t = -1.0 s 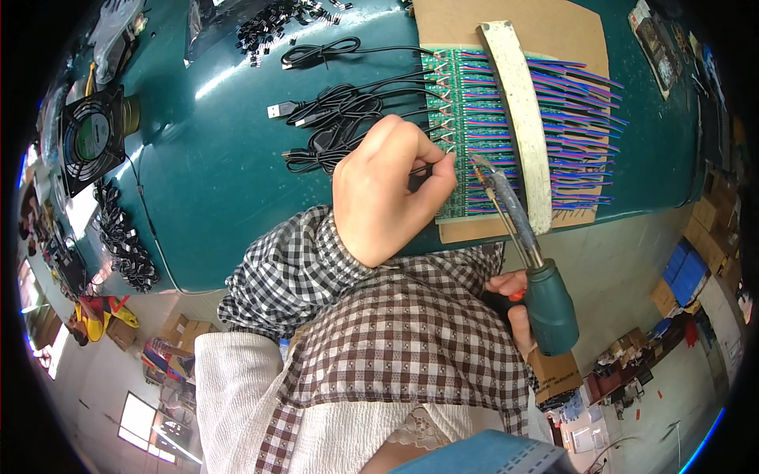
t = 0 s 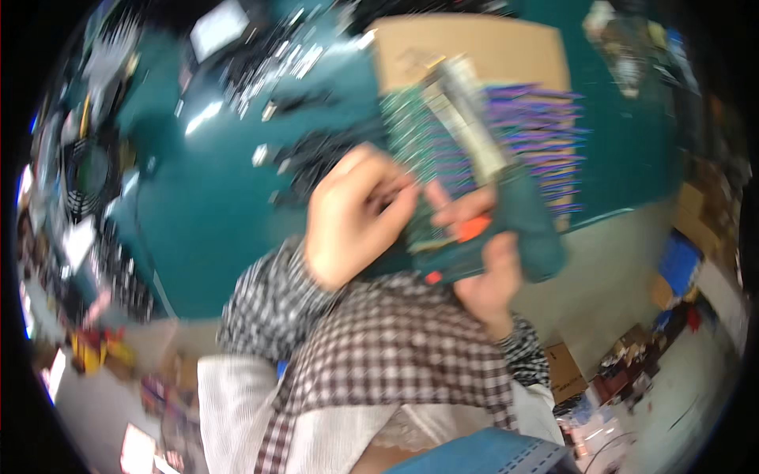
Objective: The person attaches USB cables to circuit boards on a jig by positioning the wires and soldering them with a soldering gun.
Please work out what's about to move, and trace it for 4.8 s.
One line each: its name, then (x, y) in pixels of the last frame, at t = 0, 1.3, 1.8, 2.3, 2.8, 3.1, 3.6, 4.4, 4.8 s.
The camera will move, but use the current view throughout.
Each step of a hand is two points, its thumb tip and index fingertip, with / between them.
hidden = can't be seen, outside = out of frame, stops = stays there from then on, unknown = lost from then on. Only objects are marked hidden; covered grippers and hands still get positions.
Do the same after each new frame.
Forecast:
green soldering gun: (517, 213) (469, 206) (494, 215) (552, 269) (526, 299) (521, 299) stops
left hand: (401, 192)/(397, 187) (388, 180)/(380, 178) (395, 187)/(388, 184) (407, 189)/(402, 187) stops
right hand: (503, 239)/(456, 200) (444, 227)/(430, 194) (471, 241)/(434, 209) (536, 313)/(515, 263) (491, 334)/(498, 292) (484, 334)/(495, 291) (479, 330)/(485, 297) (474, 328)/(483, 295) (479, 330)/(488, 297)

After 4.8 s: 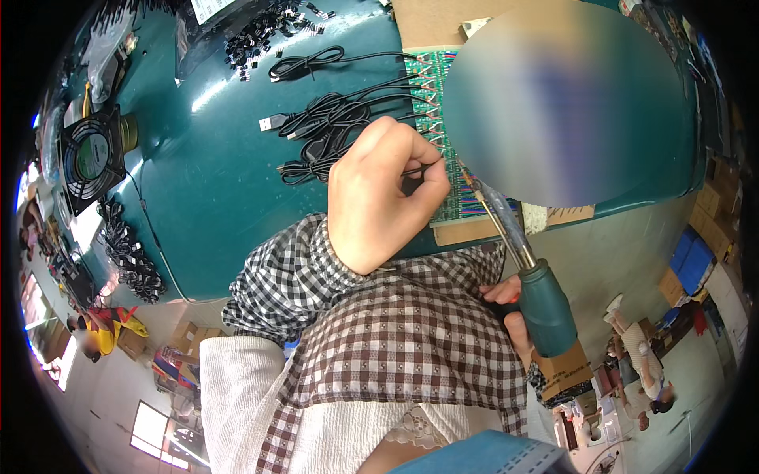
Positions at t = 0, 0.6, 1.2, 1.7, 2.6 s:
green soldering gun: (541, 288) (585, 275) (613, 251) (629, 278) (602, 226)
black bundled USB cable: hidden hidden hidden (418, 115) (349, 210)
left hand: (431, 164)/(426, 162) (399, 179)/(396, 161) outside (397, 17)/outside (467, 250)/(470, 236)
right hand: (500, 318)/(511, 281) (569, 309)/(551, 263) (611, 251)/(598, 218) (621, 299)/(608, 250) (519, 232)/(552, 196)

